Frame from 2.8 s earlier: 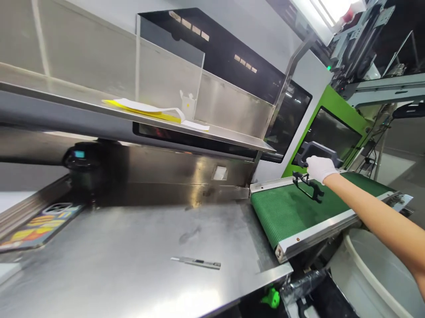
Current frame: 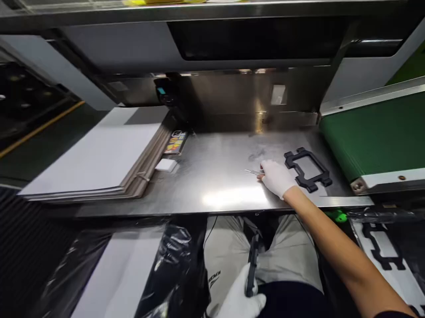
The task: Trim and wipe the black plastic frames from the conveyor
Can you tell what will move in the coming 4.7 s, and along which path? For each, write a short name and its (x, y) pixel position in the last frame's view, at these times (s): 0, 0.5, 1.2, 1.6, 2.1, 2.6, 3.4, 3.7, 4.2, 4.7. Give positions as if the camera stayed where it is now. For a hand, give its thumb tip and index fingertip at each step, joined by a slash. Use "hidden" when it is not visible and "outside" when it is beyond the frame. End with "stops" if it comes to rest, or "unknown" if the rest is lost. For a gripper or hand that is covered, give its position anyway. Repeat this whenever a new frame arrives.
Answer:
black plastic frame: (252, 265) (249, 261) (258, 258) (258, 258) (258, 258) (256, 258) (236, 262) (238, 264) (242, 273) (243, 274)
silver utility knife: (259, 173) (271, 260) (264, 286) (264, 287) (264, 287) (265, 283) (262, 277) (270, 272) (269, 298) (271, 300)
left hand: (260, 302)/(256, 286) (255, 292)/(258, 267) (263, 282)/(264, 279) (264, 282)/(263, 282) (265, 282)/(264, 281) (264, 281)/(265, 277) (242, 251)/(247, 261) (258, 284)/(250, 287) (265, 291)/(251, 293) (264, 292)/(252, 300)
right hand: (260, 176)/(262, 170) (275, 255)/(276, 270) (262, 282)/(256, 280) (261, 283)/(255, 278) (262, 284)/(258, 288) (266, 283)/(266, 293) (252, 276)/(254, 268) (270, 270)/(276, 286) (268, 293)/(273, 307) (269, 296)/(277, 311)

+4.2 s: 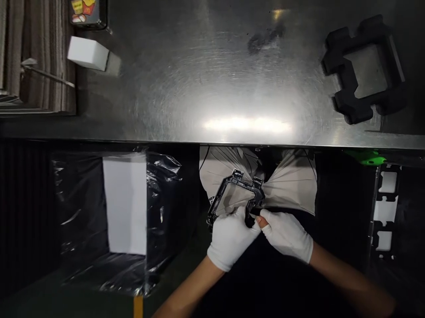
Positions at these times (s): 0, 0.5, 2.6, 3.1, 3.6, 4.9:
black plastic frame: (235, 200) (236, 201) (227, 203) (198, 88) (215, 78) (155, 210)
silver utility knife: (260, 218) (262, 220) (277, 202) (285, 124) (241, 120) (277, 105)
left hand: (257, 215)/(243, 214) (256, 216)/(244, 219) (221, 246)/(228, 236) (203, 98)/(209, 109) (219, 94)/(218, 116) (178, 237)/(187, 207)
right hand: (259, 218)/(262, 225) (260, 220)/(266, 228) (278, 205)/(276, 206) (288, 133)/(282, 129) (247, 122)/(248, 126) (102, 84)/(102, 75)

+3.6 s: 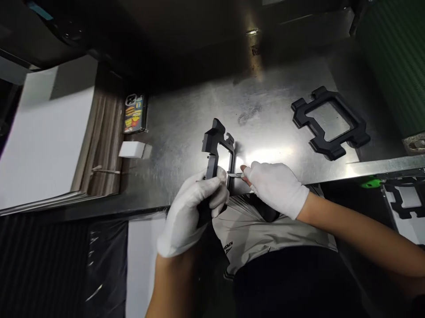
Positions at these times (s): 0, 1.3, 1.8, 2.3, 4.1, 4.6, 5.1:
black plastic frame: (218, 166) outside (178, 279) hidden (228, 243) (225, 256) (215, 262)
silver utility knife: (242, 176) (268, 158) stops
white sponge block: (132, 150) (132, 150) (200, 194) (232, 237) (238, 267) (240, 255) (230, 252)
left hand: (222, 178)/(223, 187) (202, 301)/(207, 263) (218, 285)/(221, 263) unknown
right hand: (247, 175)/(250, 175) (145, 173)/(144, 165) (193, 215)/(183, 207) (237, 245)/(227, 236) (246, 273)/(235, 266) (244, 269)/(229, 258) (233, 270)/(226, 263)

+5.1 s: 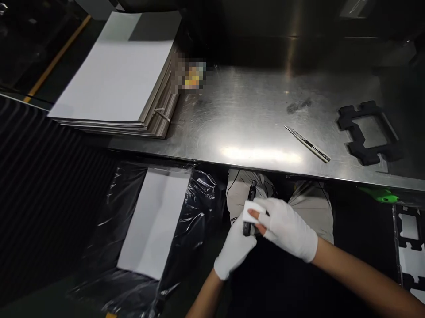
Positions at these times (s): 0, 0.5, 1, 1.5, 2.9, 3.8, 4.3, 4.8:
black plastic frame: (249, 210) (251, 205) (249, 218) (251, 209) (154, 187) stops
black plastic frame: (369, 133) (369, 133) (369, 133) (369, 133) (369, 133) (376, 140) (279, 194) hidden
silver utility knife: (308, 144) (308, 144) (308, 144) (308, 144) (308, 144) (308, 144) (308, 144) (300, 139)
white sponge block: (253, 212) (245, 233) (254, 205) (248, 218) (242, 151) (194, 107) (190, 101) (190, 101)
left hand: (255, 240)/(257, 224) (254, 239)/(253, 228) (251, 239)/(254, 230) (253, 240)/(253, 230) (160, 187)/(154, 185) (209, 118)/(209, 118) (263, 207)/(270, 199) unknown
right hand: (256, 225)/(251, 218) (248, 231)/(244, 227) (257, 217)/(250, 204) (255, 227)/(246, 222) (244, 156)/(249, 153) (347, 153)/(357, 142) (278, 244)/(274, 221) (309, 142)/(309, 142)

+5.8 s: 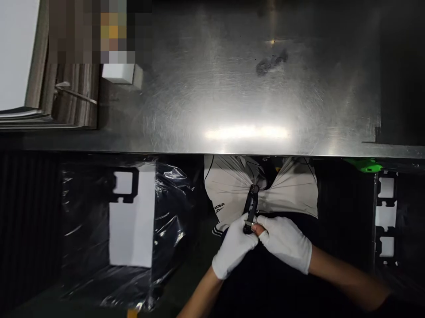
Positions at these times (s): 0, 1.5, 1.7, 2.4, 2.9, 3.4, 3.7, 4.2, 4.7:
black plastic frame: hidden (241, 207) (241, 207) (242, 208) (240, 209) (191, 214) (217, 124) (243, 106) (223, 108)
silver utility knife: (256, 226) (266, 226) (266, 226) (267, 227) (271, 223) (307, 193) (266, 136) (251, 141) (286, 104)
right hand: (255, 225)/(255, 228) (265, 226)/(268, 233) (266, 226)/(270, 233) (267, 227)/(273, 237) (270, 222)/(277, 233) (304, 194)/(298, 194) (272, 144)/(269, 141) (255, 141)/(256, 139) (291, 115)/(287, 111)

